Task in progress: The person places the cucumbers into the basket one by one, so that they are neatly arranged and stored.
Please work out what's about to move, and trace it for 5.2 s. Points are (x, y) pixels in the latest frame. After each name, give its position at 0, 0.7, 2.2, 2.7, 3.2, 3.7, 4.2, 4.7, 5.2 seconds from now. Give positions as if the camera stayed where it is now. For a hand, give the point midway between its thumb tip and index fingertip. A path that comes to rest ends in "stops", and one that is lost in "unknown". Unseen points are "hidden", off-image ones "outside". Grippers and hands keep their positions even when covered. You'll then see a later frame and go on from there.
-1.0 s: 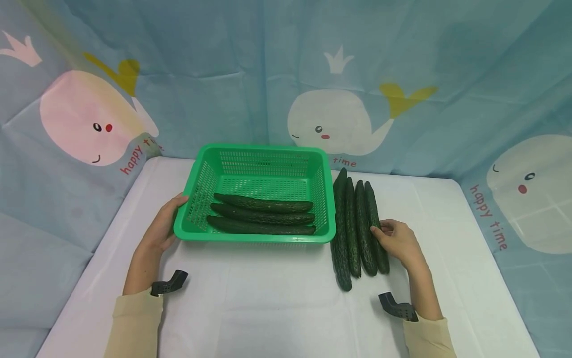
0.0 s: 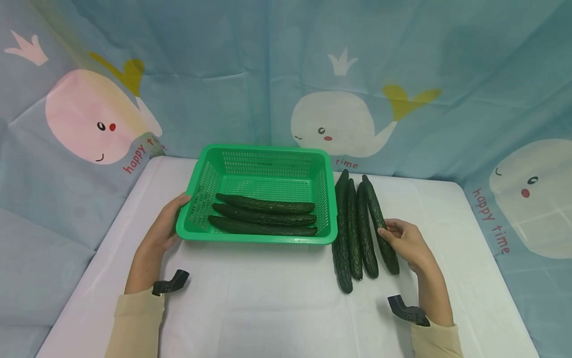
short dark green cucumber: (380, 225) (376, 207) (326, 177) (300, 173) (272, 175) (264, 176) (263, 176) (265, 185) (265, 185)
right hand: (377, 227) (375, 213) (328, 187) (307, 181) (283, 180) (274, 180) (273, 173) (290, 179) (310, 182)

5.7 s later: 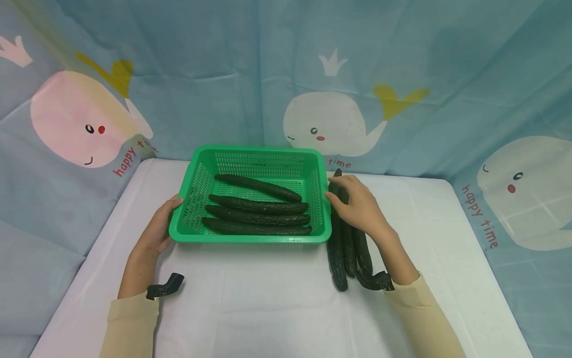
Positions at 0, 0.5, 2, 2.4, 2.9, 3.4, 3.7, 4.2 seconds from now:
right hand: (324, 188) (335, 197) (355, 212) (354, 219) (356, 223) (360, 224) stops

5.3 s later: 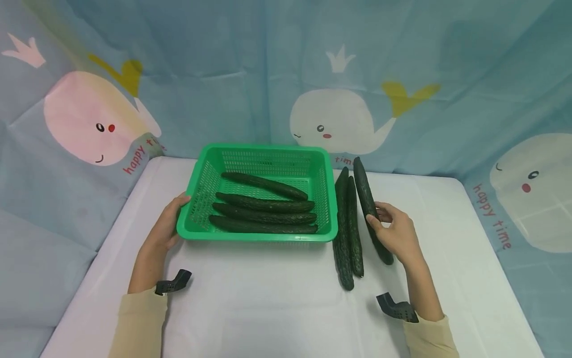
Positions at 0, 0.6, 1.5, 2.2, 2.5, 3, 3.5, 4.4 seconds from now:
thick dark green cucumber: (370, 212) (362, 199) (339, 179) (306, 172) (295, 172) (277, 171) (267, 171) (265, 183)
right hand: (368, 210) (359, 199) (338, 182) (306, 175) (295, 174) (277, 173) (263, 167) (283, 170)

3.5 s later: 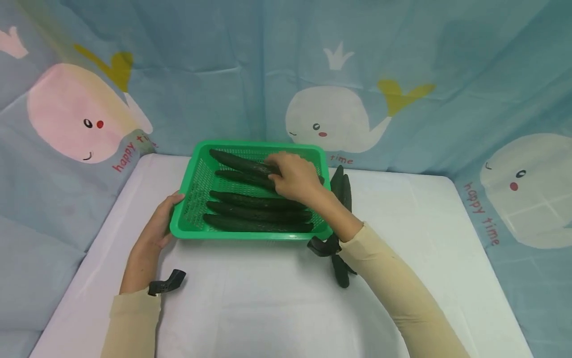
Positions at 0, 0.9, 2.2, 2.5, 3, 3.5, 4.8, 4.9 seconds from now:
thick dark green cucumber: (263, 169) (260, 182) stops
long slender green cucumber: (347, 206) (347, 206) (347, 206) (347, 206) (347, 206) (347, 206) (349, 226) (349, 226)
right hand: (259, 165) (279, 168) (311, 181) (322, 186) (334, 197) (346, 208) (345, 222) (345, 223)

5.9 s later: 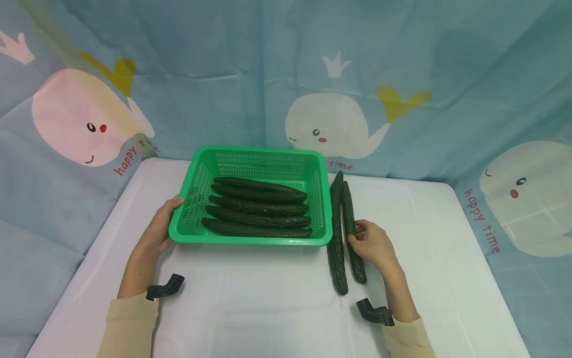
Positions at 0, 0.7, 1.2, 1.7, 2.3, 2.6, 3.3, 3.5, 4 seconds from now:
long slender green cucumber: (350, 232) (354, 232) (354, 232) (357, 233) (360, 223) (358, 219) (352, 204) (349, 200) (337, 193)
right hand: (349, 230) (350, 234) (351, 235) (356, 236) (359, 226) (356, 222) (352, 211) (348, 207) (338, 200)

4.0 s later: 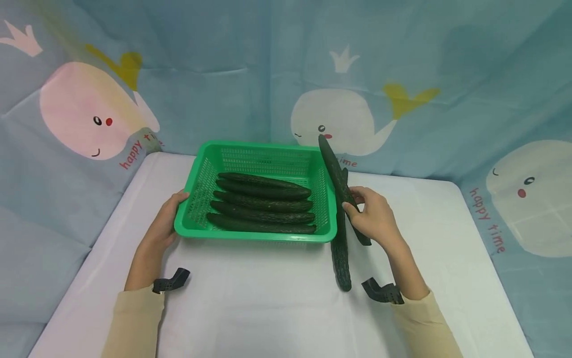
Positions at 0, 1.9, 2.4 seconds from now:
long slender green cucumber: (342, 190) (282, 157) (280, 154)
right hand: (343, 197) (288, 160) (286, 157)

